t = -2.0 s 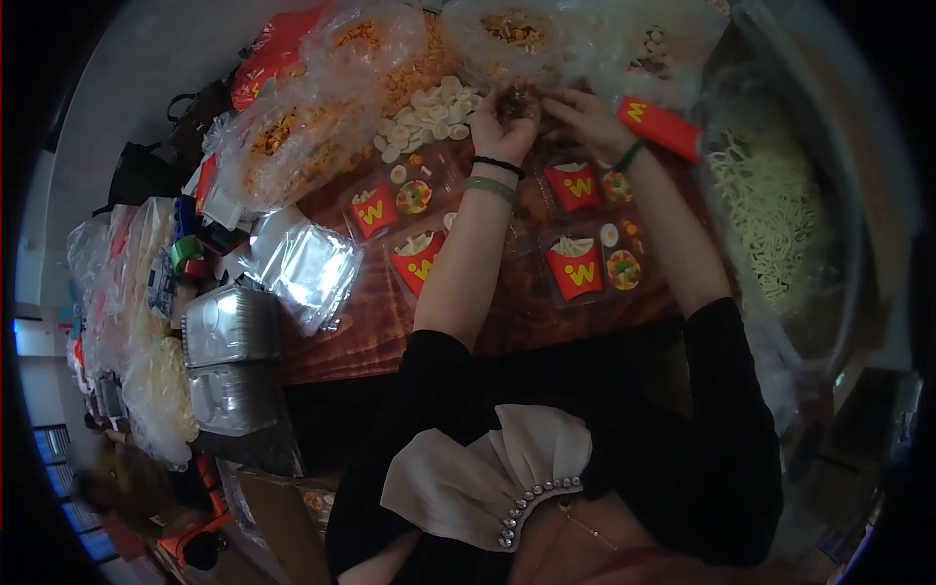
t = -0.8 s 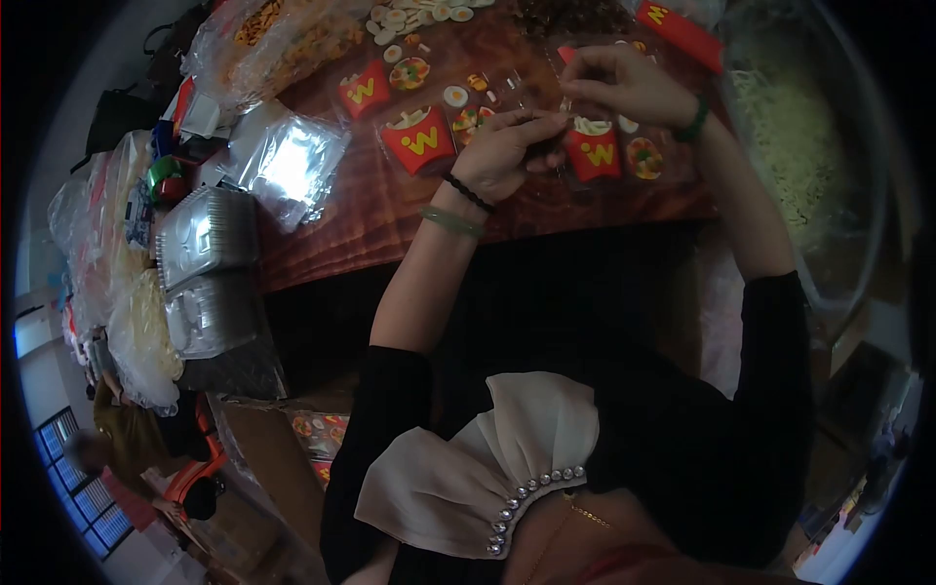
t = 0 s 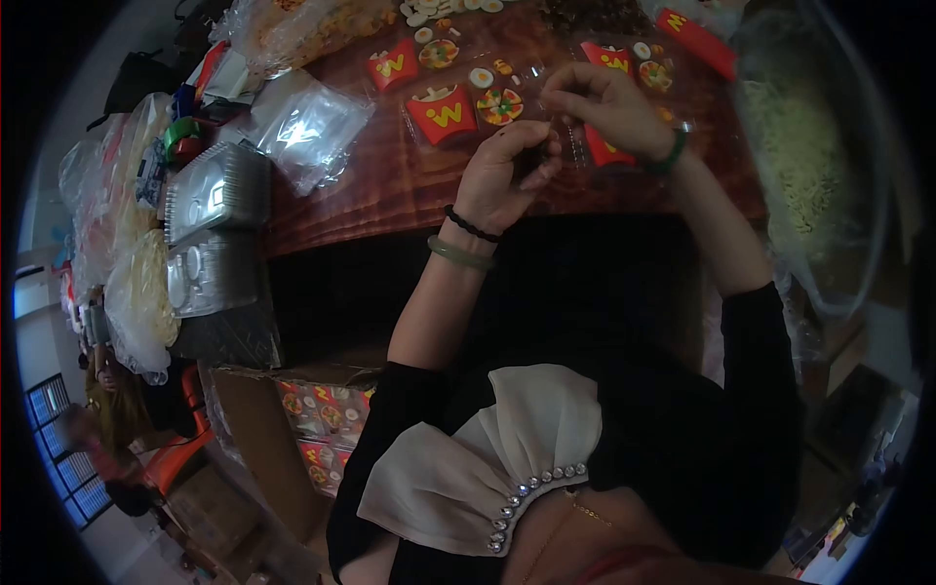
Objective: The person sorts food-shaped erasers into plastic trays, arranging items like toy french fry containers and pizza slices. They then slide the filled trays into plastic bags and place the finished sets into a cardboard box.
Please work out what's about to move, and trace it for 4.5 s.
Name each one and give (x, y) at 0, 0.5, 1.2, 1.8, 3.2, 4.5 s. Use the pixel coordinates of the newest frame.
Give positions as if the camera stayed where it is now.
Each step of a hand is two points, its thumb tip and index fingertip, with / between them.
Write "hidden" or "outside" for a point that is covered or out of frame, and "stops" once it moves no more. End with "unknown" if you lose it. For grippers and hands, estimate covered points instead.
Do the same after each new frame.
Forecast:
handful of small brown cola-bottle erasers: (528, 158) (503, 160) (491, 149) (489, 147) (498, 145) (657, 213)
left hand: (532, 126)/(545, 133) (479, 126)/(493, 116) (467, 129)/(483, 118) (470, 129)/(484, 121) (480, 121)/(499, 115) (657, 186)/(682, 192)
right hand: (552, 100)/(540, 98) (545, 148)/(537, 133) (529, 132)/(526, 116) (544, 98)/(542, 93) (541, 98)/(537, 86) (753, 271)/(752, 265)

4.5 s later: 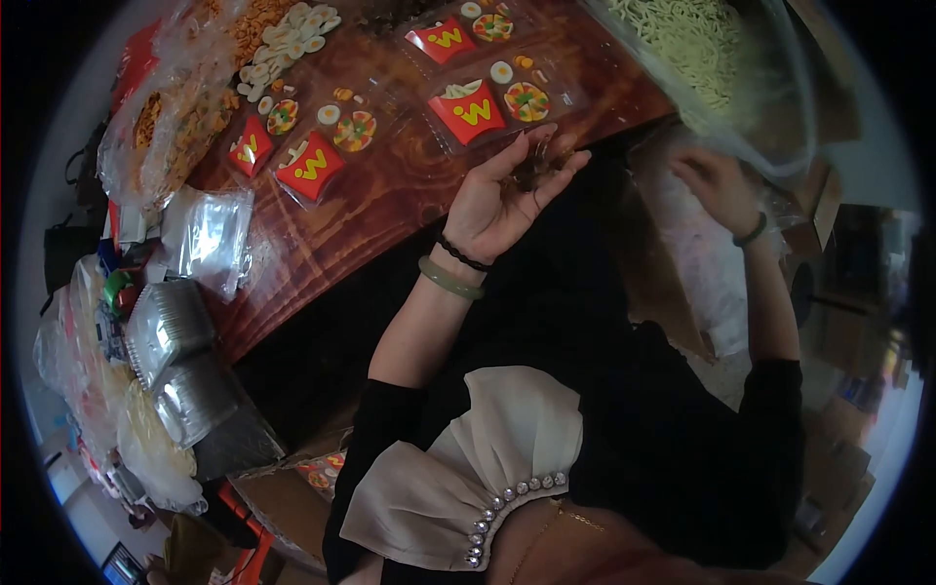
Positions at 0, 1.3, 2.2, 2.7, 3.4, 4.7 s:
handful of small brown cola-bottle erasers: (532, 167) (396, 157) (333, 174) (318, 159) (333, 150) (512, 145)
left hand: (518, 140)/(550, 131) (412, 146)/(405, 121) (327, 152)/(333, 136) (290, 153)/(310, 129) (307, 139)/(322, 110) (491, 114)/(527, 107)
right hand: (677, 172)/(675, 166) (417, 140)/(420, 136) (301, 89)/(307, 82) (305, 95)/(299, 93) (337, 122)/(326, 116) (564, 89)/(558, 80)

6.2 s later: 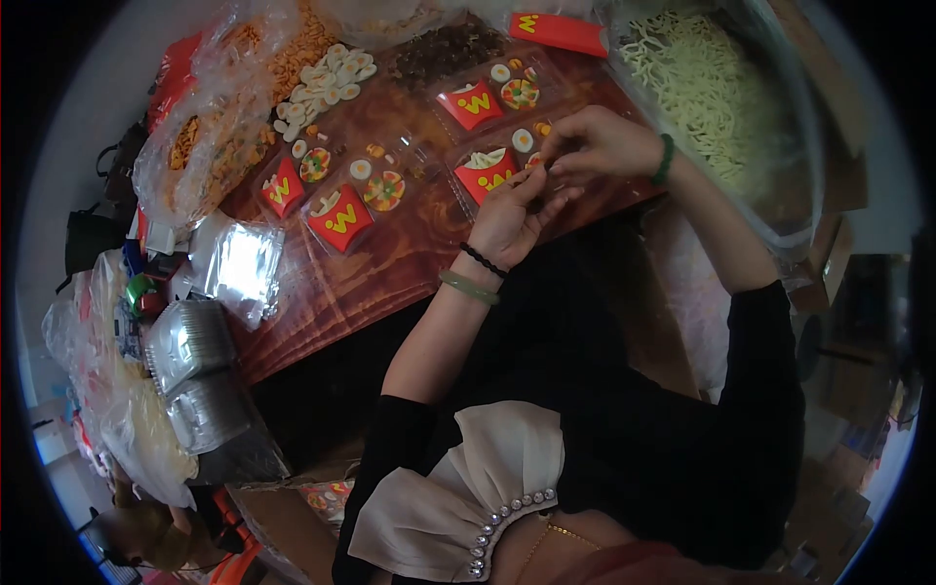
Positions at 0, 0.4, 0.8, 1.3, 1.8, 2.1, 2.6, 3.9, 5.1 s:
handful of small brown cola-bottle erasers: (538, 197) (518, 187) (505, 181) (475, 151) (440, 97) (421, 70) hidden hidden hidden
left hand: (535, 169)/(559, 164) (516, 158)/(536, 153) (499, 152)/(517, 146) (470, 122)/(487, 116) (422, 69)/(454, 68) (411, 51)/(427, 47) (431, 15)/(424, 11) outside outside
right hand: (559, 170)/(553, 164) (555, 89)/(544, 82) (552, 91)/(545, 85) (538, 95)/(537, 88) (530, 97)/(529, 87) (543, 81)/(536, 72) (563, 116)/(555, 107) outside outside

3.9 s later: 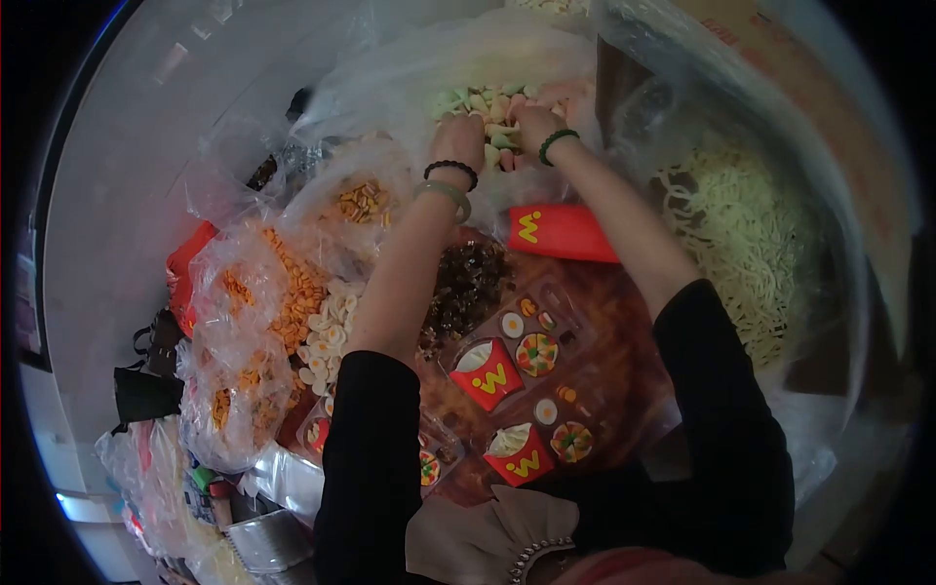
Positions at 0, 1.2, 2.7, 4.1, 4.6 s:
left hand: (473, 134)/(471, 127) (494, 136)/(481, 131) (476, 184)/(480, 182) (406, 463)/(407, 453) (437, 448)/(441, 442)
right hand: (513, 137)/(514, 120) (523, 109)/(526, 120) (602, 409)/(617, 402) (344, 388)/(355, 360) (568, 326)/(572, 308)

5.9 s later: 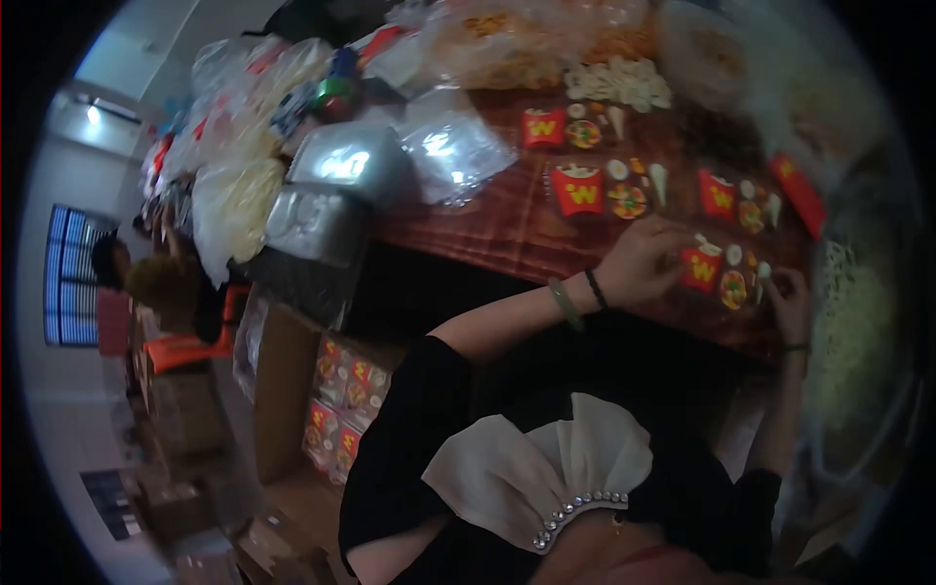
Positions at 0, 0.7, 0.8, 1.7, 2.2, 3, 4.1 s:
clear tray of food-shaped erasers: (607, 190) (607, 190) (607, 190) (607, 190) (607, 190) (606, 192) (595, 212)
clear plastic tray lid: hidden hidden hidden (327, 164) (326, 167) (604, 189) (592, 208)
left hand: (682, 263)/(694, 242) (340, 293)/(297, 257) (311, 263)/(266, 247) (350, 214)/(322, 185) (351, 211)/(327, 186) (571, 160)/(568, 160) (458, 173)/(454, 165)
right hand: (768, 283)/(775, 278) (325, 306)/(315, 309) (316, 236)/(313, 227) (336, 180)/(353, 164) (342, 161)/(340, 152) (625, 227)/(597, 142) (603, 252)/(584, 183)

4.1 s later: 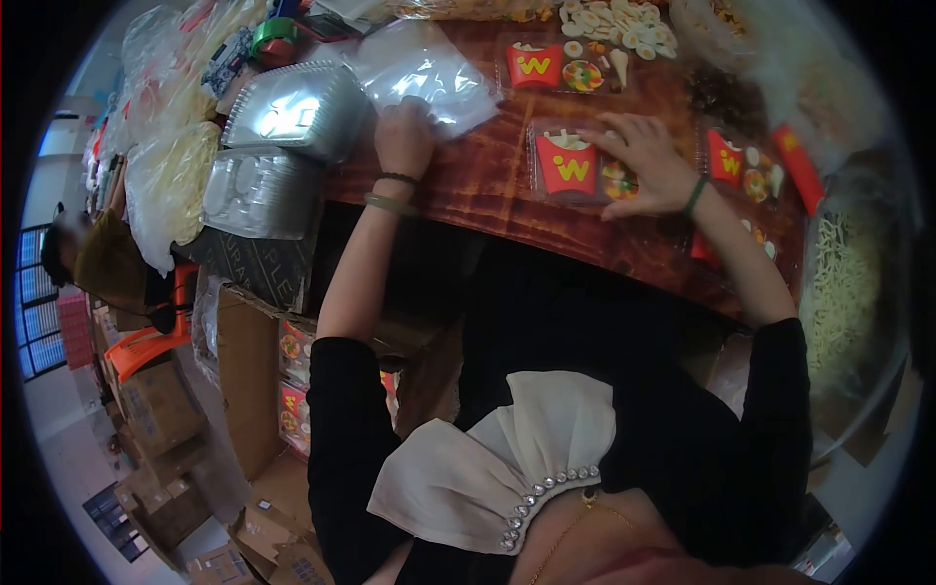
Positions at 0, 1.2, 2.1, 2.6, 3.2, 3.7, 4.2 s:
clear tray of food-shaped erasers: (597, 165) (556, 189) (535, 161) (512, 154) (502, 150) (518, 162) (508, 152)
clear plastic tray lid: (597, 162) (556, 186) (535, 157) (512, 151) (503, 148) (519, 162) (508, 149)
clear plastic bag: (427, 80) (429, 96) (428, 100) (422, 107) (423, 109) (434, 110) (459, 136)
left hand: (430, 116)/(425, 107) (460, 134)/(452, 130) (478, 143)/(482, 129) (483, 165)/(473, 168) (480, 159)/(473, 160) (511, 152)/(518, 123) (548, 161)/(558, 133)
right hand: (607, 212)/(589, 134) (576, 222)/(525, 158) (534, 182)/(508, 109) (506, 176)/(511, 113) (492, 169)/(507, 102) (591, 204)/(563, 187) (591, 203)/(590, 146)

